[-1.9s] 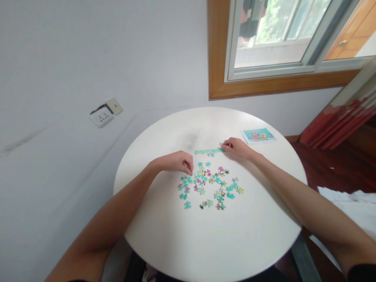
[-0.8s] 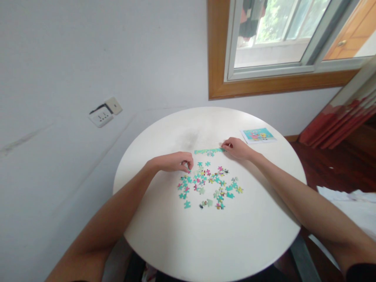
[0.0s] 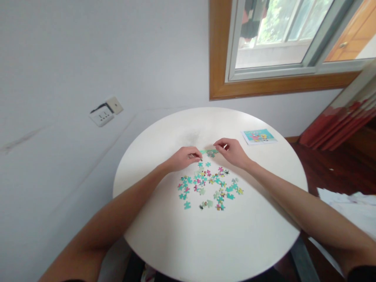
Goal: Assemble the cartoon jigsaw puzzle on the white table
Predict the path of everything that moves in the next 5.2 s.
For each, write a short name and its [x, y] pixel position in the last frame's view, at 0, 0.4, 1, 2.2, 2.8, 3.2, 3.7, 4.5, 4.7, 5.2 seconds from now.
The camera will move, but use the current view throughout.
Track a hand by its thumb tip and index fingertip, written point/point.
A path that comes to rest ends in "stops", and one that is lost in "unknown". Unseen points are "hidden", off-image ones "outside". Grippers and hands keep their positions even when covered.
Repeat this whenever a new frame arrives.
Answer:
pale green puzzle piece: [201, 160] [205, 159] [208, 156] stops
left hand: [200, 160]/[201, 161] [207, 160]/[204, 157] [208, 157]/[209, 156] [205, 156]/[206, 157] [203, 154]/[207, 154] [196, 154]/[208, 154] [197, 155]/[208, 157] [194, 153]/[194, 149] stops
right hand: [218, 147]/[214, 148] [207, 160]/[206, 162] [210, 157]/[211, 154] [219, 144]/[217, 144] [220, 144]/[217, 144] [221, 145]/[218, 144] [220, 144]/[218, 144] [227, 150]/[226, 149] stops

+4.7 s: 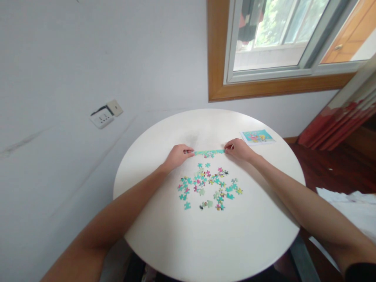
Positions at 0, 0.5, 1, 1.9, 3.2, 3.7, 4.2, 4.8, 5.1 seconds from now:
pink and white puzzle piece: [196, 190] [196, 190] [196, 190] [196, 184] [201, 157] [205, 156] stops
left hand: [194, 154]/[195, 152] [195, 154]/[196, 152] [195, 152]/[195, 151] [198, 184]/[198, 184] [201, 155]/[200, 156] [203, 155]/[205, 155] [205, 158]/[205, 156] [204, 157]/[205, 156] [197, 156]/[205, 157]
right hand: [226, 151]/[225, 151] [226, 151]/[224, 151] [226, 149]/[223, 149] [225, 146]/[223, 145] [224, 147]/[222, 147] [218, 150]/[215, 151] [207, 157]/[204, 156] [208, 158]/[204, 157] [216, 154]/[205, 155]

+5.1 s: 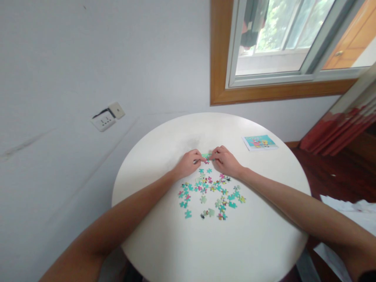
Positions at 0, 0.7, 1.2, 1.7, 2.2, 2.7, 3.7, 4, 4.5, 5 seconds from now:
bright pink puzzle piece: [210, 180] [210, 180] [210, 180] [210, 180] [208, 178] [208, 163] stops
left hand: [199, 161]/[207, 162] [197, 161]/[208, 162] [197, 161]/[208, 162] [195, 157]/[206, 156] [197, 158]/[205, 159] [199, 159]/[207, 162] [199, 161]/[208, 165] [199, 162]/[209, 165] [196, 158]/[206, 157] [197, 157]/[198, 153]
right hand: [218, 160]/[207, 161] [217, 161]/[206, 164] [217, 161]/[206, 164] [209, 179]/[211, 176] [211, 179]/[211, 178] [208, 161]/[207, 163] [214, 162]/[206, 163] [215, 161]/[208, 162] [214, 162]/[209, 162] [219, 157]/[219, 157]

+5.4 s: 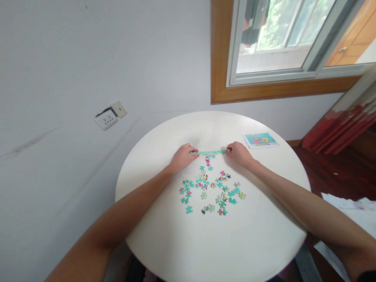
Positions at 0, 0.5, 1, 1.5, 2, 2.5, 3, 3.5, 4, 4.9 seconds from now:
pink and teal puzzle piece: [201, 185] [201, 185] [201, 185] [201, 185] [201, 185] [201, 185] [201, 185] [201, 185] [199, 184] [199, 157]
left hand: [198, 155]/[199, 152] [198, 154]/[198, 152] [197, 154]/[197, 151] [196, 149]/[195, 145] [197, 152]/[199, 153] [199, 154]/[200, 155] [200, 178]/[203, 176] [199, 188]/[201, 187] [198, 189]/[198, 186] [200, 156]/[202, 155]
right hand: [229, 153]/[228, 152] [229, 152]/[227, 154] [229, 151]/[225, 153] [230, 148]/[224, 147] [226, 149]/[222, 150] [222, 152]/[219, 153] stops

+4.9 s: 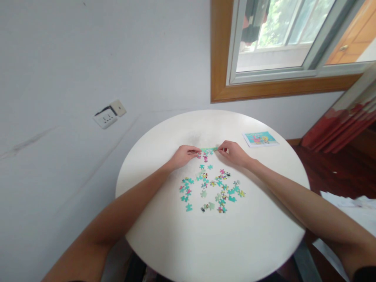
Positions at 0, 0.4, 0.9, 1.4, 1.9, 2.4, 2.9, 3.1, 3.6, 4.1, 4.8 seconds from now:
left hand: [200, 155]/[201, 154] [201, 155]/[202, 155] [202, 153]/[204, 153] [203, 158]/[205, 157] [195, 156]/[205, 157] [196, 155]/[206, 157] [196, 155]/[206, 156] [197, 155]/[206, 156] [197, 154]/[205, 155] [198, 155]/[203, 156] [204, 172]/[206, 173]

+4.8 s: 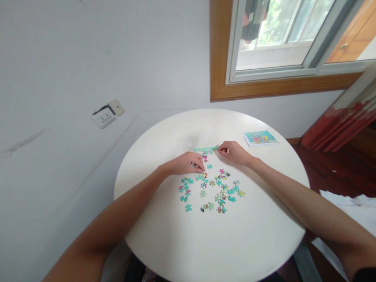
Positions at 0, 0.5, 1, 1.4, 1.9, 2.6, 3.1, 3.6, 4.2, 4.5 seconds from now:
teal multicoloured puzzle piece: [203, 185] [203, 185] [203, 185] [203, 185] [204, 185] [207, 157] [208, 156] stops
left hand: [203, 172]/[206, 173] [192, 178]/[191, 178] [178, 189]/[176, 185] [201, 181]/[203, 181] [201, 189]/[204, 189] [207, 161]/[207, 160] [208, 156]/[207, 155] [198, 158]/[207, 160] stops
right hand: [221, 152]/[218, 154] [220, 152]/[218, 155] [220, 152]/[217, 155] [220, 153]/[217, 154] [219, 154]/[216, 155] [214, 153]/[211, 155] [208, 156]/[209, 155] [210, 157]/[208, 160] [214, 154]/[212, 157] [213, 158]/[211, 159]

